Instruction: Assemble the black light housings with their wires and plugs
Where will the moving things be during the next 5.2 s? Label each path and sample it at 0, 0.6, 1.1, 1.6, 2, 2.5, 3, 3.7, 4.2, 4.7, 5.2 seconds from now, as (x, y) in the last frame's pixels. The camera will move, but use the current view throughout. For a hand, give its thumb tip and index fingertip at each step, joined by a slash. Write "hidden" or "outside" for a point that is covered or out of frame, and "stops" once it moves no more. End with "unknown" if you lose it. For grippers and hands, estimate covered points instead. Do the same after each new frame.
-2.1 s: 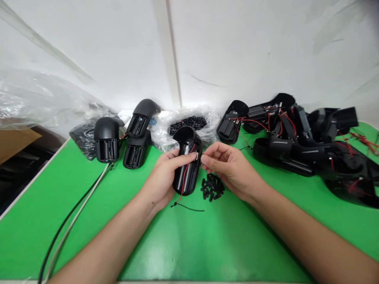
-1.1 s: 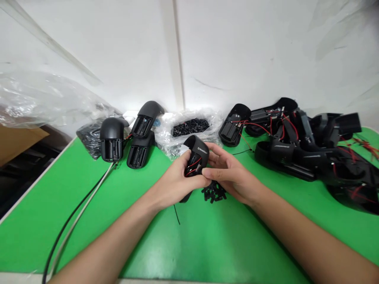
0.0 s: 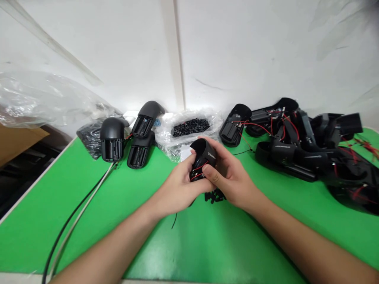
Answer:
black light housing with wires: (200, 166) (195, 165) (196, 164) (197, 163) (194, 153) (185, 157) (183, 163) (171, 153) (150, 133) (138, 128) (128, 124)
left hand: (217, 183)/(216, 162) (210, 167)/(207, 159) (197, 172)/(200, 155) (196, 172)/(199, 162) (196, 164)/(195, 150) (196, 155)/(192, 150) (195, 160)/(189, 151) (163, 135)/(182, 142) (140, 119)/(157, 114) unknown
right hand: (201, 169)/(199, 140) (207, 158)/(202, 134) (206, 159)/(202, 157) (207, 158)/(206, 159) (213, 151)/(207, 139) (203, 168)/(200, 138) (202, 173)/(195, 141) (211, 155)/(204, 143) (222, 146)/(214, 146) (222, 150)/(215, 148) (222, 146)/(231, 136)

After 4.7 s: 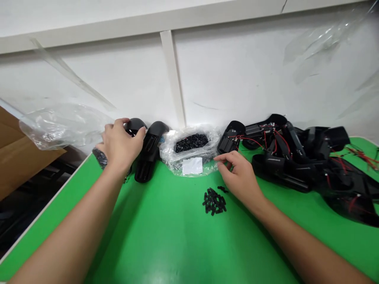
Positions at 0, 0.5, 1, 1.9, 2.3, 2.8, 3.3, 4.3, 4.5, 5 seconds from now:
black light housing with wires: (147, 147) (138, 143) (142, 151) stops
black light housing with wires: (231, 137) (231, 137) (231, 137) (197, 147) (180, 163) (179, 166) (181, 167) (186, 172) (187, 174) (187, 175)
small black plug: hidden hidden hidden hidden hidden (223, 190) (219, 186) (205, 173) stops
right hand: (220, 164)/(214, 162) (220, 160)/(229, 151) (229, 152)/(236, 152) (208, 170)/(209, 152) (195, 194)/(185, 177) (219, 163)/(215, 162) (222, 187)/(221, 188) (204, 172)/(208, 175) (203, 174)/(206, 175) (203, 177)/(204, 172)

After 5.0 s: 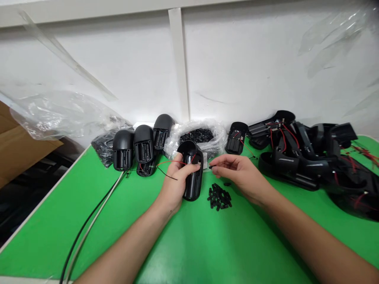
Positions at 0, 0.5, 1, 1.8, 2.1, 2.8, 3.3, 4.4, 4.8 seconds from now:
black light housing with wires: (192, 170) (194, 173) (198, 175) (195, 170) (196, 169) (196, 167) (198, 166) (197, 169) (195, 173)
left hand: (201, 165)/(194, 160) (207, 167)/(199, 160) (211, 170)/(202, 161) (205, 165)/(196, 163) (206, 165)/(197, 161) (204, 165)/(196, 152) (204, 165)/(195, 151) (205, 166)/(197, 157) (213, 176)/(205, 159)
right hand: (210, 171)/(210, 166) (210, 169)/(212, 165) (210, 170)/(210, 164) (207, 174)/(208, 165) (207, 172)/(209, 165) (207, 169)/(209, 165) (206, 172)/(209, 166) (205, 173)/(208, 167) (206, 172)/(210, 157)

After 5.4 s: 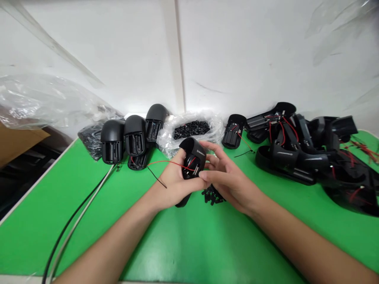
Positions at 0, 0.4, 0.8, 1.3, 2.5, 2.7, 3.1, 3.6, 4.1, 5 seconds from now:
black light housing with wires: (191, 167) (194, 170) (196, 172) (196, 174) (195, 174) (195, 176) (195, 176) (188, 162) (186, 153) (153, 167)
left hand: (211, 185)/(205, 154) (213, 189)/(209, 162) (214, 190)/(211, 161) (221, 197)/(215, 164) (213, 174)/(210, 152) (212, 168)/(209, 158) (214, 171)/(206, 153) (178, 151)/(197, 153) (190, 156)/(189, 138) (168, 160)/(166, 151)
right hand: (198, 176)/(199, 145) (200, 177)/(196, 144) (200, 180)/(197, 146) (200, 182)/(195, 143) (210, 159)/(203, 137) (209, 160)/(202, 139) (210, 158)/(203, 140) (226, 145)/(222, 144) (229, 151)/(236, 141) (231, 145)/(235, 137)

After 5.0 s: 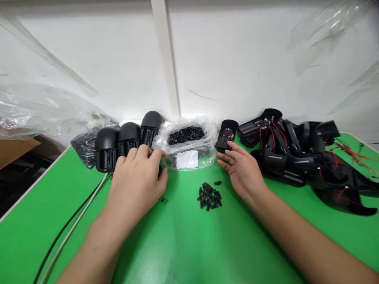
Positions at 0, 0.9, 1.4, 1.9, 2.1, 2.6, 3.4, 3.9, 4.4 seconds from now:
black light housing with wires: (148, 175) (123, 192) stops
black light housing with wires: (226, 136) (235, 122) (171, 149) (164, 145) (166, 148) (170, 148) (171, 151) (172, 155) (178, 159)
small black plug: (218, 183) (218, 183) (218, 183) (218, 183) (218, 183) hidden hidden (209, 182) (201, 170)
left hand: (163, 167)/(162, 158) (198, 171)/(193, 170) (191, 156)/(185, 149) (179, 149)/(175, 143) (184, 154)/(177, 145) (174, 150)/(180, 147) (170, 150)/(179, 146) (170, 147)/(183, 149) (183, 154)/(184, 156)
right hand: (225, 151)/(229, 142) (228, 144)/(233, 139) (198, 182)/(186, 181) (211, 170)/(212, 151) (199, 180)/(194, 174) (195, 194)/(186, 187) (210, 179)/(209, 182) (214, 181)/(202, 181) (204, 172)/(193, 168)

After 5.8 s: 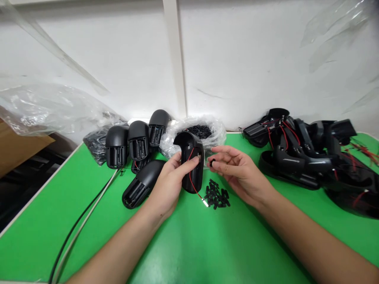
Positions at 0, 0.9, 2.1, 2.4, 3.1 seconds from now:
black light housing with wires: (191, 161) (193, 162) (197, 171) (202, 173) (203, 170)
left hand: (201, 156)/(199, 154) (203, 160)/(195, 156) (207, 170)/(208, 172) (215, 188)/(219, 173) (222, 192)/(222, 172)
right hand: (213, 166)/(213, 151) (204, 168)/(210, 160) (204, 173)/(208, 143) (205, 180)/(205, 147) (204, 180)/(207, 150)

